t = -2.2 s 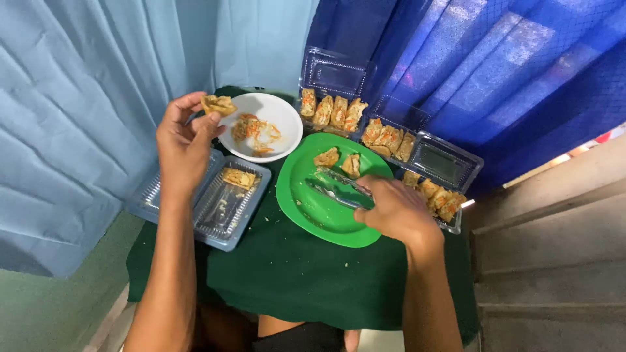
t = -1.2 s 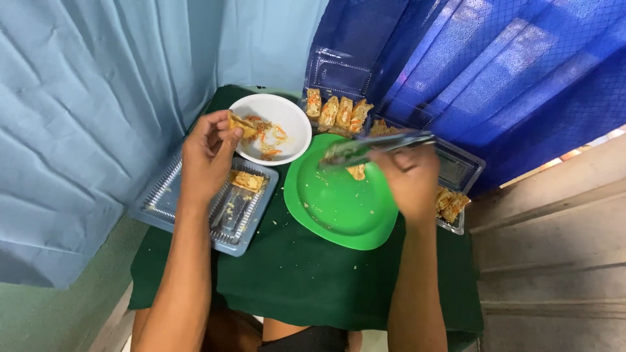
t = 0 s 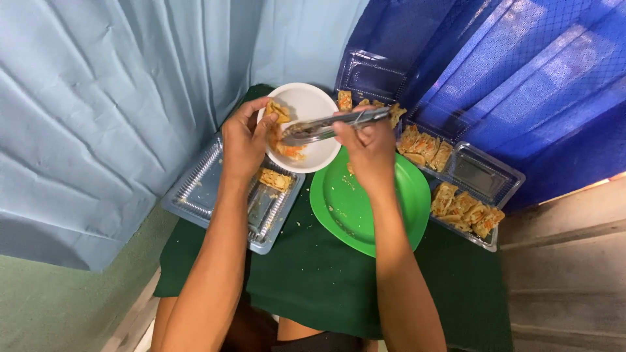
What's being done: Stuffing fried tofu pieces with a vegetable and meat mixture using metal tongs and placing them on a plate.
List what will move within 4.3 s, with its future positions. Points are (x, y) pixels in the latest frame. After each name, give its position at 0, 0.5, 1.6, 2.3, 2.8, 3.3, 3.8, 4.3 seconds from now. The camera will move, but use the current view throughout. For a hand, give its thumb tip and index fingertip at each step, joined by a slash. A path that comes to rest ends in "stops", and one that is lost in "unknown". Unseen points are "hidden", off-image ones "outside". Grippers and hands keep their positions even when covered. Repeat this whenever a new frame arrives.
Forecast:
metal tongs: (335, 124) (349, 130) (342, 126) (346, 128) (379, 123) (365, 124) (373, 131) (338, 136)
fried tofu piece: (278, 112) (280, 112) (278, 113) (276, 108) (281, 116) (295, 125) (283, 111) (286, 121)
left hand: (276, 115)/(271, 101) (278, 115)/(271, 102) (278, 115)/(266, 108) (277, 112)/(264, 105) (280, 121)/(269, 107) (294, 133)/(286, 115) (284, 120)/(272, 106) (285, 131)/(275, 117)
right hand: (334, 124)/(350, 117) (340, 126)/(352, 129) (340, 119)/(363, 118) (346, 119)/(367, 121) (396, 113)/(406, 118) (385, 125)/(403, 123) (380, 125)/(399, 125) (330, 130)/(358, 127)

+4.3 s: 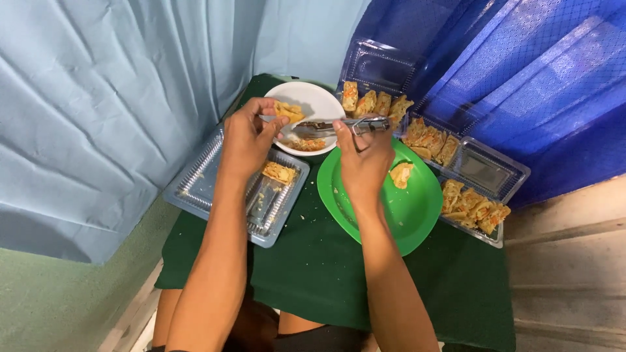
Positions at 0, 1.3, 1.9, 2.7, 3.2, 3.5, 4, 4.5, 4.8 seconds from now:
metal tongs: (340, 126) (367, 121) (328, 107) (343, 125) (380, 120) (368, 119) (363, 120) (349, 131) (341, 133)
right hand: (332, 120)/(361, 118) (372, 116)/(400, 114) (330, 100)/(353, 92) (340, 122)/(366, 118) (396, 117)/(410, 115) (391, 119)/(406, 119) (380, 119)/(404, 118) (352, 128)/(381, 123) (344, 130)/(368, 123)

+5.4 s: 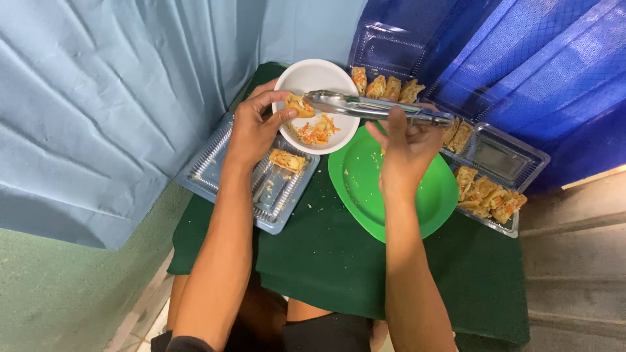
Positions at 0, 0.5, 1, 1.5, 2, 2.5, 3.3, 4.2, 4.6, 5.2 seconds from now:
metal tongs: (378, 109) (370, 112) (369, 111) (362, 118) (357, 120) (363, 122) (352, 118) (371, 108) (356, 113) (358, 112)
fried tofu piece: (299, 106) (299, 110) (294, 109) (274, 96) (280, 96) (289, 102) (294, 95) (296, 102) (292, 106) (295, 107)
left hand: (297, 111)/(291, 96) (298, 112)/(292, 98) (298, 109)/(293, 95) (270, 86)/(275, 77) (271, 93)/(277, 73) (284, 101)/(289, 87) (284, 86)/(290, 84) (282, 97)/(290, 95) (281, 98)/(289, 101) (284, 98)/(291, 101)
right hand: (399, 109)/(416, 107) (383, 108)/(409, 106) (377, 109)/(402, 107) (361, 113)/(393, 105) (346, 112)/(381, 106) (365, 119)/(391, 115) (351, 118)/(373, 113) (390, 109)/(405, 110) (357, 111)/(384, 108) (361, 110)/(391, 108)

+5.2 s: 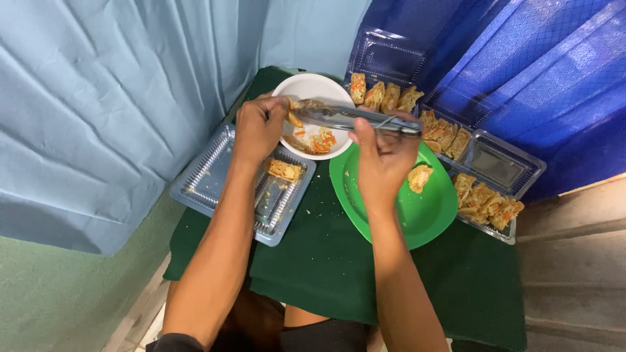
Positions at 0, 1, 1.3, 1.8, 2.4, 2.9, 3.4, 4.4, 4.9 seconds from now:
metal tongs: (356, 119) (345, 128) (381, 118) (359, 117) (367, 117) (360, 119) (378, 121) (347, 127) (378, 118)
left hand: (282, 104)/(289, 107) (282, 95)/(290, 93) (280, 97)/(289, 100) (282, 100)/(290, 99) (279, 102)/(288, 102) (279, 103)/(289, 110) stops
right hand: (358, 118)/(388, 116) (349, 123)/(370, 120) (398, 114)/(417, 115) (364, 116)/(393, 114) (373, 117)/(400, 116) (361, 120)/(389, 116) (385, 115)/(410, 114) (352, 118)/(377, 112) (400, 114)/(414, 112)

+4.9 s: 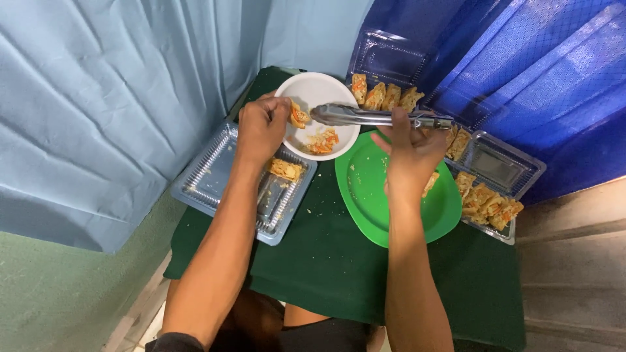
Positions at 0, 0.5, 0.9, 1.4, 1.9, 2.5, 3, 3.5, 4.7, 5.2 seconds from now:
metal tongs: (379, 117) (364, 118) (353, 120) (372, 112) (364, 115) (359, 124) (364, 123) (358, 116) (380, 118) (380, 119)
left hand: (282, 103)/(290, 108) (282, 107)/(289, 108) (281, 109)/(290, 109) (284, 104)/(291, 103) (282, 103)/(291, 103) (280, 101)/(290, 105) (281, 101)/(290, 107) (282, 104)/(289, 104) (295, 118)/(292, 95) (300, 122)/(299, 100)
right hand: (402, 114)/(416, 112) (377, 117)/(399, 116) (362, 118)/(387, 116) (367, 100)/(392, 101) (362, 105)/(387, 103) (362, 119)/(384, 114) (369, 115)/(387, 113) (368, 115)/(387, 117) (394, 114)/(416, 115) (394, 118)/(415, 115)

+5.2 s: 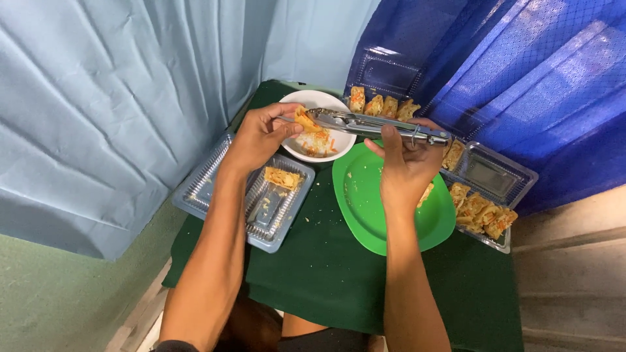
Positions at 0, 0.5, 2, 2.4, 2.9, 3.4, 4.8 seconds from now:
right hand: (391, 126)/(412, 124) (404, 128)/(427, 124) (402, 134)/(429, 128) (416, 127)/(430, 130) (409, 130)/(429, 129) (400, 130)/(419, 127) (410, 125)/(429, 123)

